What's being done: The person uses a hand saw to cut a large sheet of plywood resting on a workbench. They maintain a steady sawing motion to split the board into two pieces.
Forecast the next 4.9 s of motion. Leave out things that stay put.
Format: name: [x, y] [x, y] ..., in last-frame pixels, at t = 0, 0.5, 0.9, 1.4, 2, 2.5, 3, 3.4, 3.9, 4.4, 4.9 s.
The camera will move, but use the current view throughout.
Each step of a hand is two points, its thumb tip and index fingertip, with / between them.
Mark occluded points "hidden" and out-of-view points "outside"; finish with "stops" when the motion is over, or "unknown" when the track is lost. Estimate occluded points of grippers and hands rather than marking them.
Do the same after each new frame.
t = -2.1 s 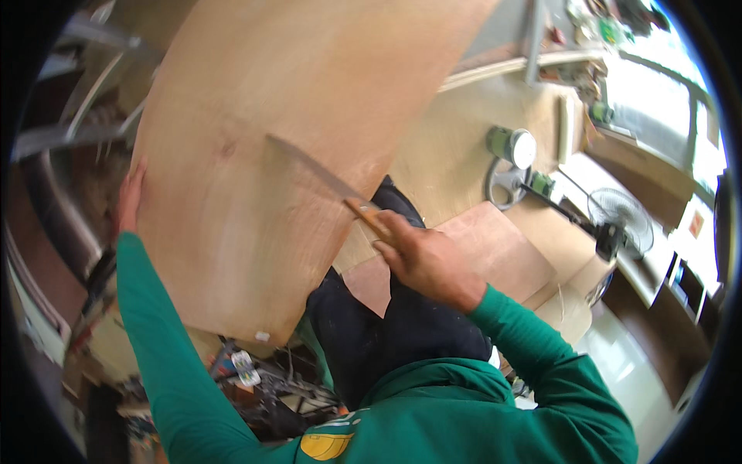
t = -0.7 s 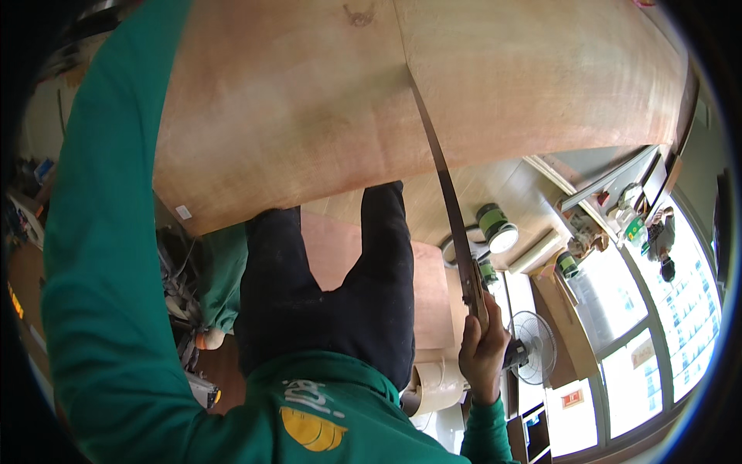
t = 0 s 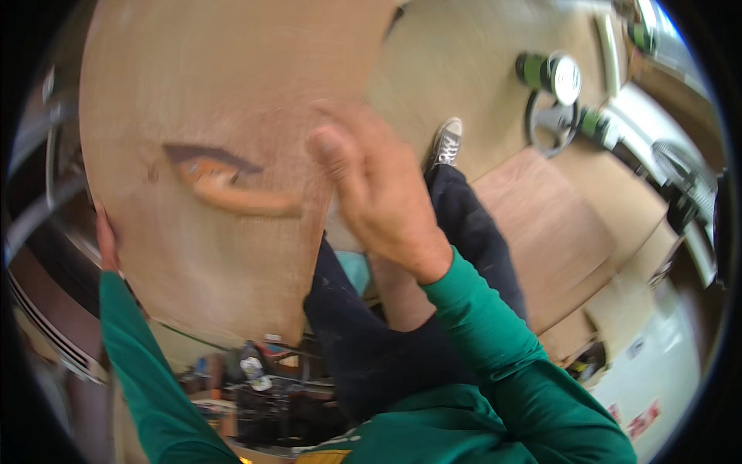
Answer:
hand saw with wooden handle: [220, 177] [220, 177] [220, 177] [220, 177] [220, 177] [197, 186] [334, 219] [313, 198] [261, 178] [232, 160] [239, 163]
left hand: [97, 202]/[107, 200] [82, 231]/[84, 238] [109, 244]/[98, 247] [151, 227]/[132, 215] [96, 211]/[103, 205] [111, 210]/[103, 220] [111, 204]/[105, 211] stops
right hand: [316, 138]/[327, 108] [281, 109]/[253, 123] [242, 126]/[219, 136] [259, 159]/[242, 165] [368, 139]/[356, 143] [205, 220]/[199, 185] [433, 354]/[424, 304] [388, 281]/[373, 241] [305, 229]/[295, 193] [264, 200]/[261, 166] [269, 203]/[263, 173]

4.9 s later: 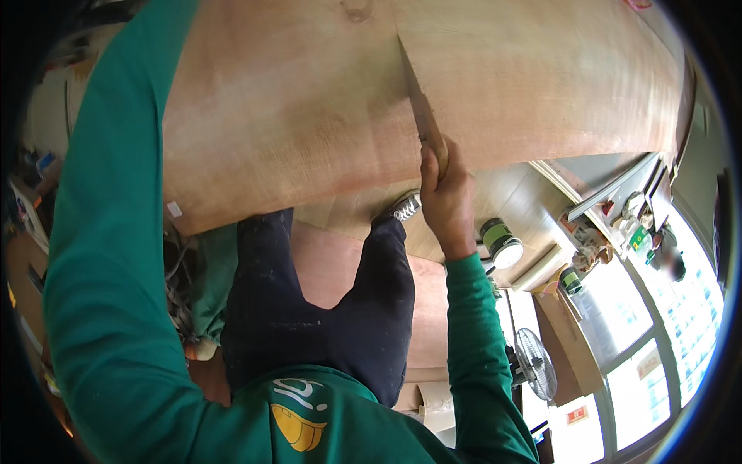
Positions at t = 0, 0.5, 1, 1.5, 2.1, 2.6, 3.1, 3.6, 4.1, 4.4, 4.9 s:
hand saw with wooden handle: [423, 114] [424, 115] [443, 172] [448, 203] [442, 181] [448, 215] [452, 230] [451, 234] [447, 225] [420, 123] [424, 120]
right hand: [429, 160]/[439, 144] [432, 163]/[443, 146] [452, 233]/[460, 215] [467, 289]/[476, 263] [453, 244]/[464, 222] [466, 303]/[476, 276] [475, 330]/[481, 305] [471, 344]/[476, 322] [467, 323]/[475, 298] [425, 165]/[436, 148] [430, 154]/[437, 141]

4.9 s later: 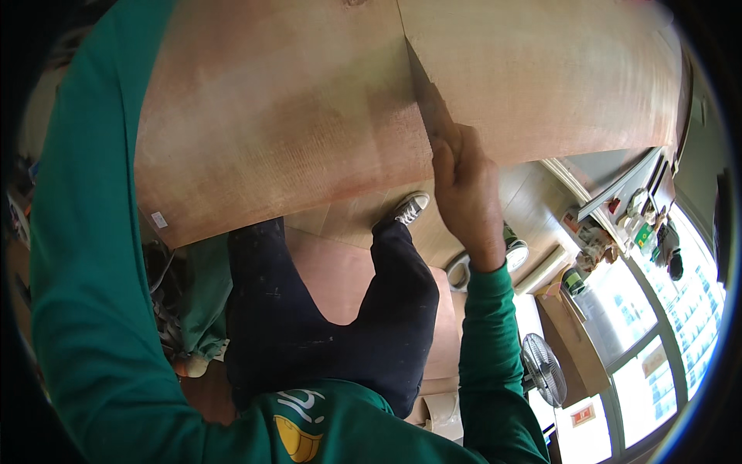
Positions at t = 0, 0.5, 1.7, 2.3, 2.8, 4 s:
hand saw with wooden handle: [430, 107] [453, 226] [465, 245] [464, 250] [436, 161] [455, 228]
right hand: [440, 145]/[446, 131] [467, 319]/[478, 292] [487, 349]/[498, 325] [489, 357]/[494, 334] [449, 223]/[458, 201] [468, 307]/[481, 282]

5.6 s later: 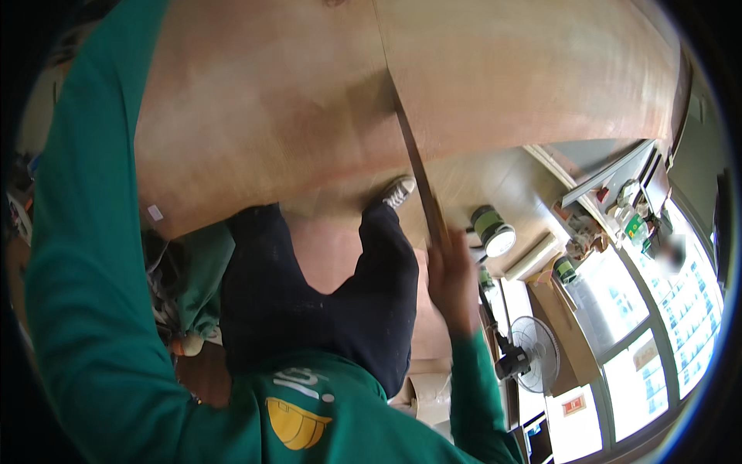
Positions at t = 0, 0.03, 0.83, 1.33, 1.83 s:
hand saw with wooden handle: [422, 181] [428, 205] [432, 215] [436, 238] [442, 239]
right hand: [434, 240]/[441, 218] [445, 270]/[451, 246] [446, 280]/[455, 259] [455, 318]/[465, 297] [460, 323]/[469, 303]

